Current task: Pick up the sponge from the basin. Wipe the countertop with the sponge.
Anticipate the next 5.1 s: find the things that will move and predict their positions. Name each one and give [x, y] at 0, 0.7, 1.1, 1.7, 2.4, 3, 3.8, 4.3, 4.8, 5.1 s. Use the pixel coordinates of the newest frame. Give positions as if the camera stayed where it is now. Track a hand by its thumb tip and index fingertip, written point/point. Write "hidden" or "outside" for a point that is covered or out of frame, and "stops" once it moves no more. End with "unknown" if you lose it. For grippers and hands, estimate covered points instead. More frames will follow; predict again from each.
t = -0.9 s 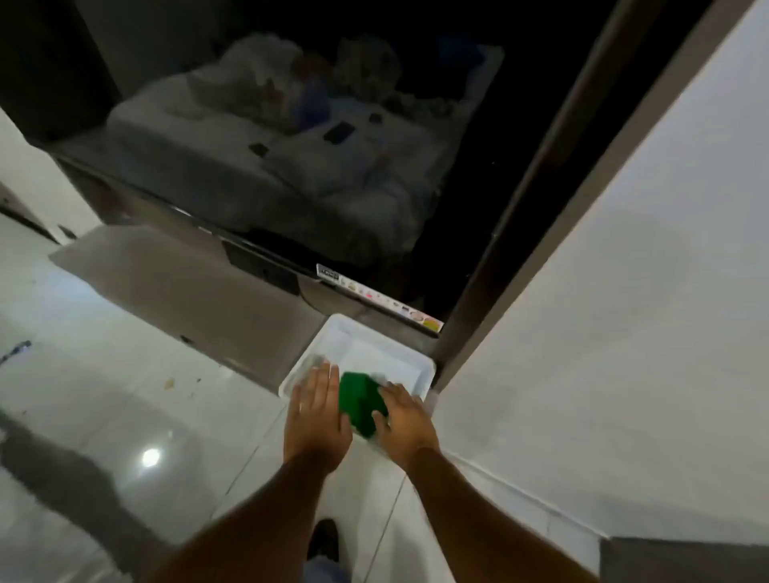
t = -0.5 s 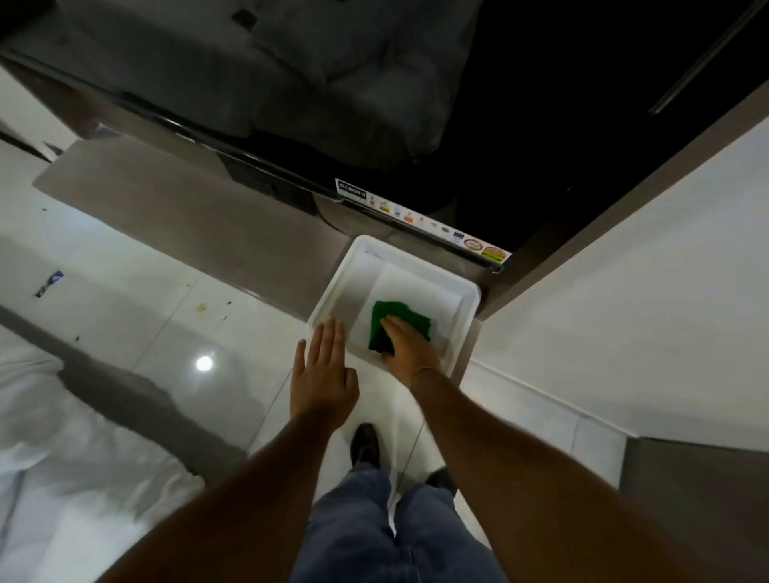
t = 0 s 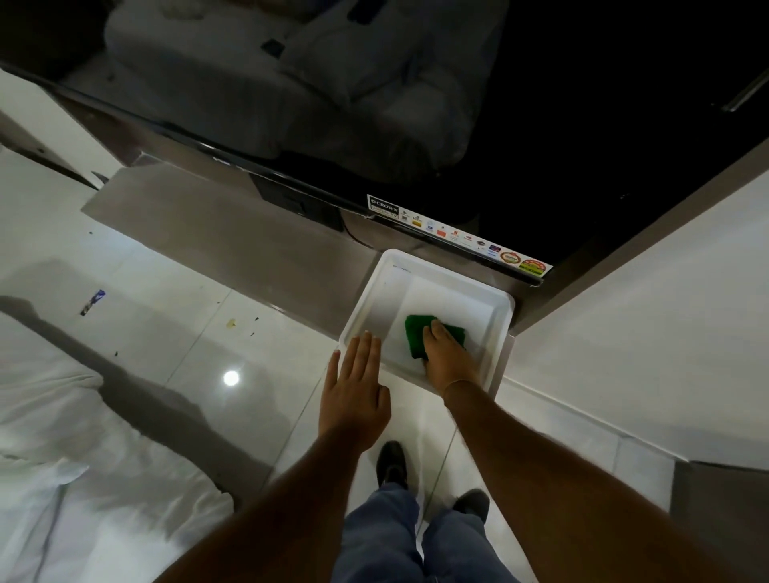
green sponge cloth: [433, 335] [712, 445] outside outside outside outside outside outside outside outside
left hand: [382, 379]/[374, 335] [660, 447]/[661, 395] outside outside outside outside outside outside outside outside
right hand: [428, 358]/[430, 323] [711, 472]/[726, 437] outside outside outside outside outside outside outside outside

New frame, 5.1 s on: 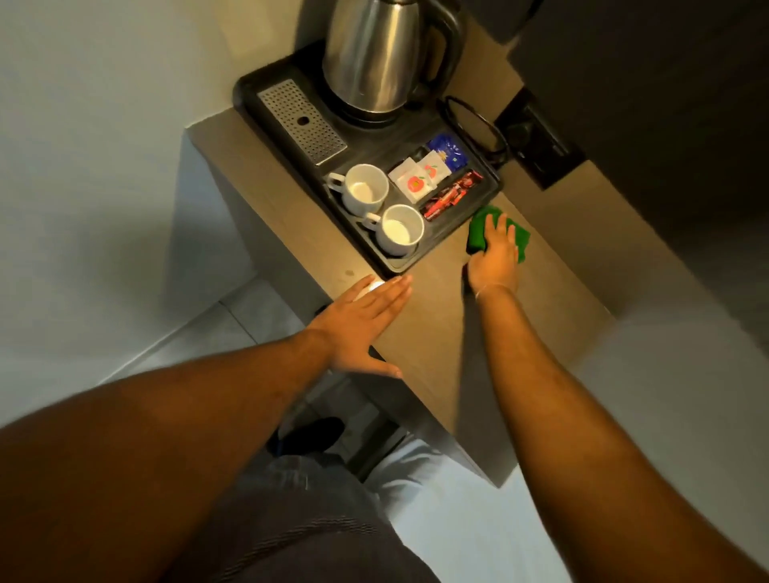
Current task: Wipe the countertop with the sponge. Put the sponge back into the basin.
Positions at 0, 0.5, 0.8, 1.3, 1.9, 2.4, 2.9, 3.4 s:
green sponge cloth: [496, 233] [531, 356] [514, 362] [431, 381] [572, 303] [381, 157] outside outside
left hand: [401, 368]/[408, 286] [403, 367]/[409, 287] [401, 370]/[409, 287] [387, 373]/[409, 289] [441, 313]/[473, 258] [305, 182]/[295, 98] outside outside
right hand: [489, 257]/[497, 225] [518, 393]/[530, 347] [499, 403]/[514, 350] [418, 424]/[422, 364] [560, 336]/[578, 289] [367, 211]/[376, 143] outside outside

